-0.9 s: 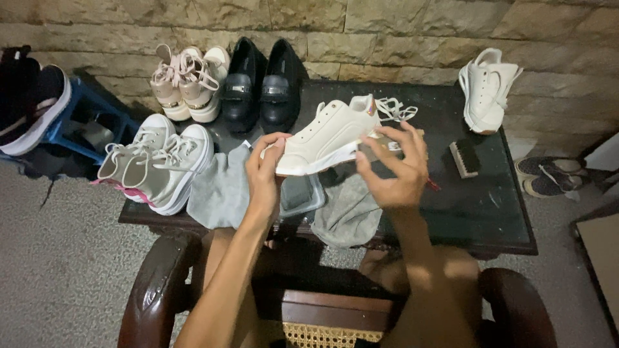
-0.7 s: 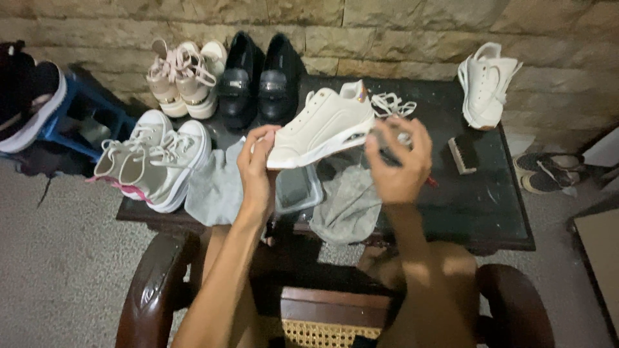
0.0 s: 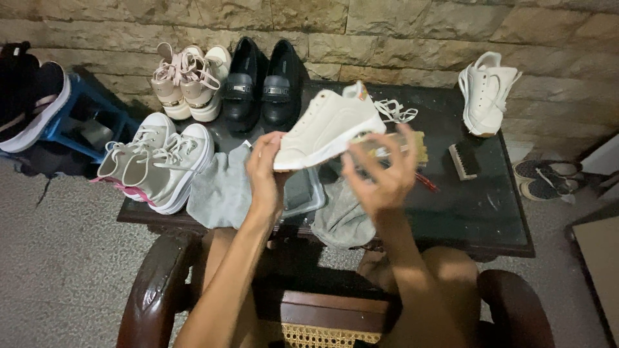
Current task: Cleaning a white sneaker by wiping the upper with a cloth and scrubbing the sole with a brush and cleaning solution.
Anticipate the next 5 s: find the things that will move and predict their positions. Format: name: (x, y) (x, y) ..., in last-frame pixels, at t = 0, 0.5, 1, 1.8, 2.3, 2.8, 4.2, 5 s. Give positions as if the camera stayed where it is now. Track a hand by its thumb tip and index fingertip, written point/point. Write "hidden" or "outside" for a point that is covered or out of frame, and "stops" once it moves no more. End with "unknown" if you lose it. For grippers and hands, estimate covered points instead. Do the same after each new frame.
scrub brush with yellow bristles: (373, 157) (393, 149) (389, 147) (378, 151) (346, 165) (401, 147) (390, 148) (364, 156)
left hand: (274, 139)/(285, 137) (273, 137)/(284, 134) (292, 138)/(299, 135) (282, 142)/(290, 140) (271, 139)/(283, 138) (270, 138)/(282, 136) (280, 141)/(290, 139) (288, 143)/(297, 141)
right hand: (349, 155)/(351, 148) (369, 145)/(374, 135) (369, 139)/(376, 127) (356, 150)/(359, 141) (323, 179)/(319, 171) (380, 139)/(385, 127) (370, 141)/(372, 128) (343, 162)/(347, 150)

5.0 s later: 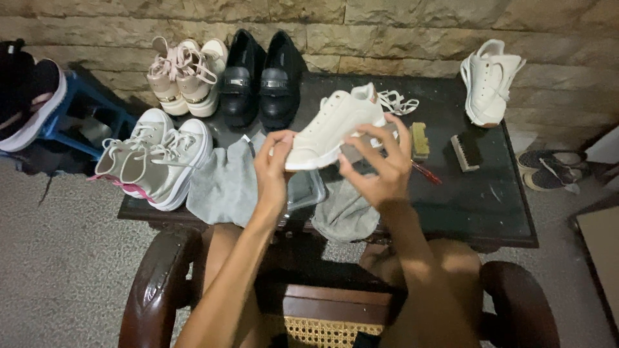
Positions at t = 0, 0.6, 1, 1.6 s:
scrub brush with yellow bristles: (364, 149) (347, 159) (356, 153) (376, 141)
right hand: (343, 155)/(346, 142) (323, 173)/(326, 161) (333, 158)/(339, 144) (354, 142)/(357, 135)

